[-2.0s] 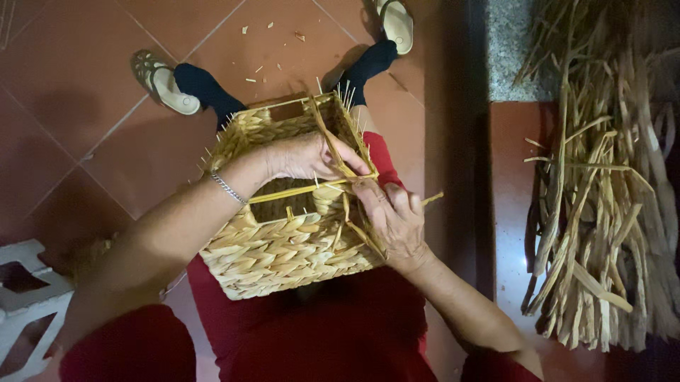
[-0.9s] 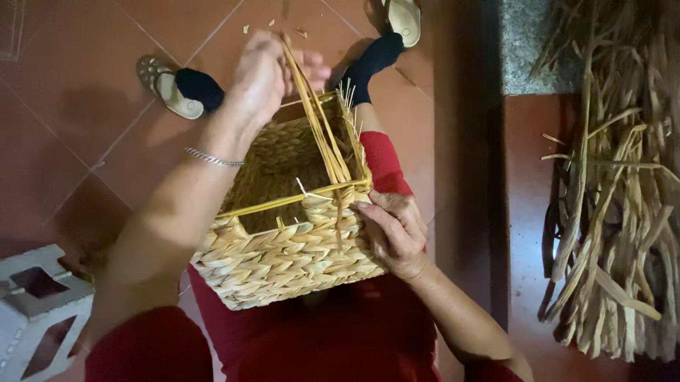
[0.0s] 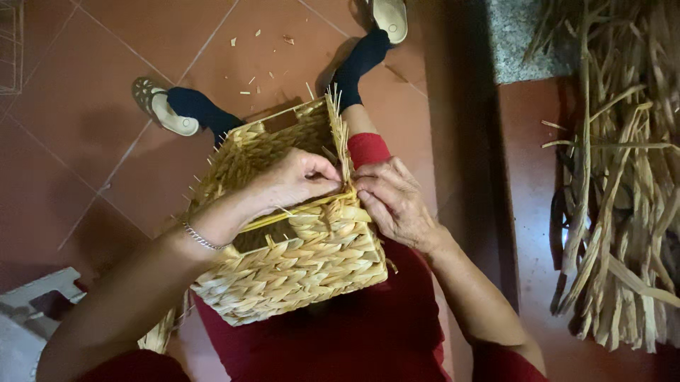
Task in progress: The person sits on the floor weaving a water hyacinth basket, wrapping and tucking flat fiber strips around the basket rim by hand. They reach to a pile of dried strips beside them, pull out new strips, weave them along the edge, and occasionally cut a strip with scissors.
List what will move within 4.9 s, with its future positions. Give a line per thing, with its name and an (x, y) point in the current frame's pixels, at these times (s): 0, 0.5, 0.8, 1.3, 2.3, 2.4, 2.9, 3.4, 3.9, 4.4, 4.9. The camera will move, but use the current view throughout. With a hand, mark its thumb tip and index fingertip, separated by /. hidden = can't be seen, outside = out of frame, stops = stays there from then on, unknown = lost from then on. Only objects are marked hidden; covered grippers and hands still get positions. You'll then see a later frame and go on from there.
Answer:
woven water hyacinth basket: (289, 218) (287, 217) (288, 217) (285, 217) (275, 217) (277, 217) (275, 216) (272, 216) (272, 214) (268, 215) (286, 203)
left hand: (336, 187)/(339, 186) (342, 184)/(342, 180) (340, 187)/(344, 180) (320, 174)/(317, 149) (309, 220)/(306, 193) (318, 212)/(311, 195) (319, 214)/(315, 203) (319, 194)/(319, 188) (333, 182)/(321, 189) (315, 201)/(317, 193) (263, 189)/(267, 159)
right hand: (361, 192)/(357, 184) (355, 197)/(360, 182) (358, 195)/(361, 182) (370, 184)/(370, 181) (416, 157)/(413, 133) (387, 167)/(380, 145) (480, 114)/(477, 118) (370, 182)/(366, 165) (382, 173)/(386, 177) (379, 194)/(383, 177) (387, 158)/(387, 171)

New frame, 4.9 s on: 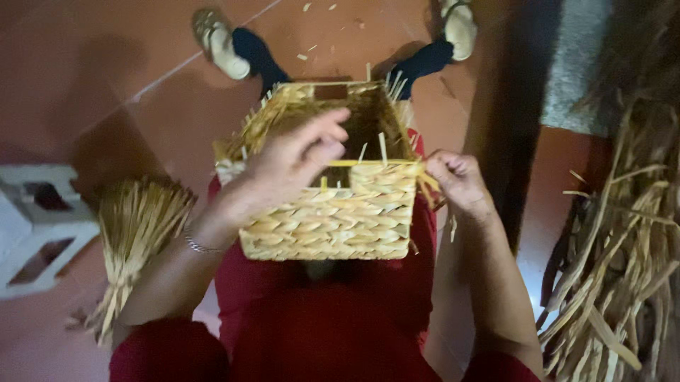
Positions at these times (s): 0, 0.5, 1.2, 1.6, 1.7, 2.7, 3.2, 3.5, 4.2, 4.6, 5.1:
woven water hyacinth basket: (321, 175) (325, 174) (279, 179) (279, 171) (279, 171) (279, 179) (282, 180) (288, 180) (314, 183) (319, 189) (316, 184)
dark metal scissors: (553, 279) (553, 279) (553, 279) (553, 279) (553, 279) (553, 279) (585, 276) (606, 280) (522, 256) (427, 224) (408, 195)
left hand: (328, 150)/(338, 126) (244, 180)/(218, 146) (182, 196)/(175, 183) (177, 193)/(177, 183) (174, 190)/(178, 181) (170, 192)/(187, 199) (202, 230)/(186, 204) (212, 248)/(198, 203) (232, 175)/(205, 147) (355, 141)/(349, 122) (371, 145)/(360, 144)
right hand: (429, 164)/(425, 177) (474, 168)/(479, 156) (520, 350)/(515, 348) (513, 296)/(515, 291) (540, 274)/(545, 269) (575, 241)/(602, 254) (599, 255)/(612, 261) (619, 271)/(627, 262) (535, 257)/(510, 234) (404, 239)/(439, 207) (390, 208)/(412, 165)

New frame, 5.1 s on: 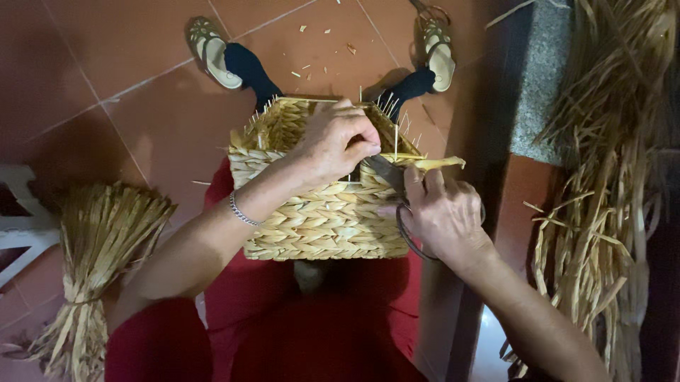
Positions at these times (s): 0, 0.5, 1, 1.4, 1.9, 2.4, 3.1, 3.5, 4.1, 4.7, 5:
woven water hyacinth basket: (322, 183) (321, 182) (326, 187) (326, 189) (325, 184) (325, 184) (320, 185) (271, 174) (239, 149) (239, 148) (293, 156)
dark metal scissors: (409, 196) (408, 196) (443, 201) (433, 188) (451, 187) (482, 238) (431, 287) hidden hidden hidden hidden
left hand: (376, 149)/(366, 147) (364, 126)/(365, 121) (407, 130)/(400, 129) (413, 134)/(407, 139) (382, 92)/(386, 92) (256, 112)/(254, 103) (391, 153)/(375, 158) (276, 118)/(262, 131) (112, 84)/(101, 87) (113, 146)/(102, 109) (166, 165)/(175, 151)
right hand: (391, 209)/(414, 169) (390, 212)/(418, 168) (420, 216)/(447, 173) (408, 203)/(443, 177) (434, 209)/(460, 179) (488, 226)/(457, 219) (420, 276)/(430, 267) (414, 269)/(413, 257) (423, 236)/(425, 233) (351, 154)/(349, 144) (384, 154)/(392, 134)

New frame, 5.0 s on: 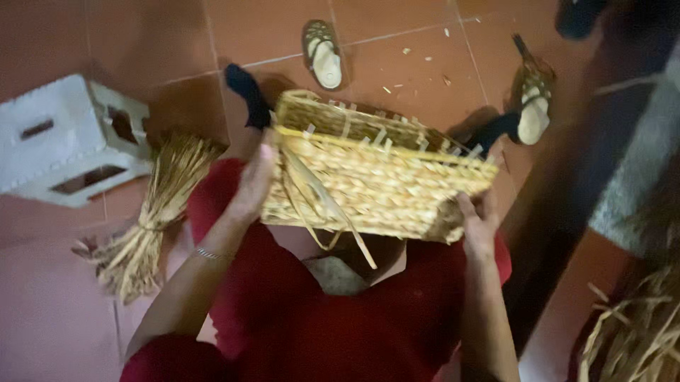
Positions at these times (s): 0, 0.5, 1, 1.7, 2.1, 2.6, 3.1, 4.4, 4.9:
woven water hyacinth basket: (372, 170) (391, 172) (389, 169) (394, 173) (393, 172) (396, 174) (397, 175) (400, 178) (404, 178)
left hand: (265, 144)/(272, 133) (306, 162)/(306, 137) (311, 149)/(319, 135) (343, 166)/(334, 154) (331, 162)/(331, 153) (325, 152)/(338, 134) (334, 162)/(335, 156) (340, 151)/(342, 150) (341, 154)/(353, 144)
right hand: (458, 195)/(471, 178) (477, 190)/(499, 180) (362, 174)/(363, 168) (368, 152)/(373, 151) (363, 164)/(377, 162) (355, 157)/(371, 167) (358, 161)/(373, 172) (321, 189)/(333, 174) (369, 162)/(381, 162)

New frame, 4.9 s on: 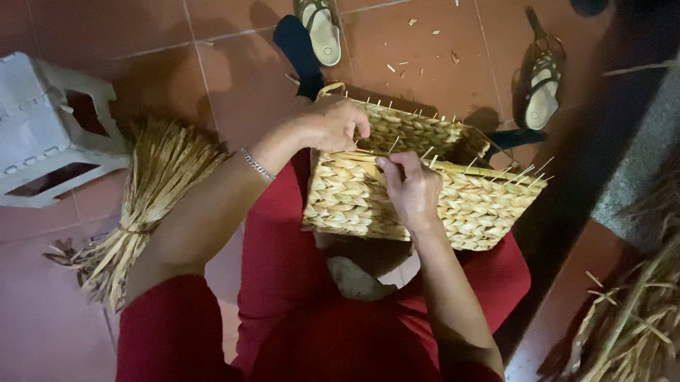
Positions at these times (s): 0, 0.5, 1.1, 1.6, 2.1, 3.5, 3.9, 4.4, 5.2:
left hand: (350, 147)/(362, 135) (357, 164)/(368, 147) (368, 164)/(359, 158) (359, 160)/(359, 161) (362, 169)/(367, 162) (366, 160)/(385, 154) (380, 177)/(379, 164) (366, 168)/(372, 160) (386, 156)/(383, 145)
right hand: (382, 158)/(395, 158) (393, 164)/(400, 160) (389, 165)/(396, 163) (382, 165)/(388, 166) (385, 166)/(396, 174) (404, 187)/(416, 185) (409, 164)/(415, 164) (395, 164)/(413, 175) (455, 210)/(472, 200)

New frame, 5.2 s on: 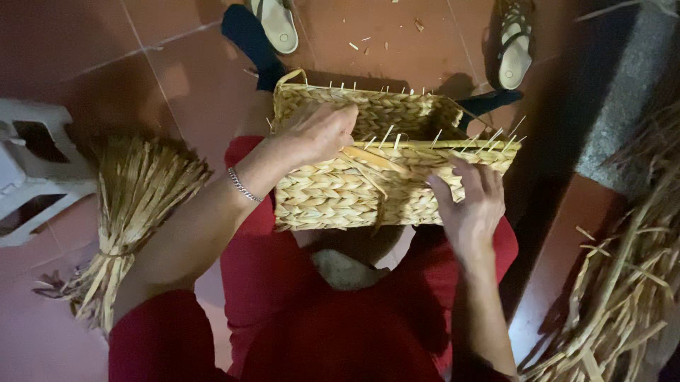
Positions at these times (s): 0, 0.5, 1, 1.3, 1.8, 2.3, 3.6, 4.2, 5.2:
left hand: (351, 137)/(346, 125) (346, 147)/(361, 133) (361, 170)/(358, 156) (352, 160)/(354, 151) (350, 140)/(351, 126) (355, 138)/(358, 125) (367, 161)/(368, 154) (369, 142)/(373, 125) (395, 160)/(388, 152)
right hand: (428, 182)/(444, 169) (376, 177)/(383, 167) (392, 149)/(397, 146) (382, 152)/(399, 149) (385, 165)/(391, 164) (429, 176)/(445, 166) (391, 155)/(406, 152) (392, 166)/(403, 170) (416, 153)/(420, 146)

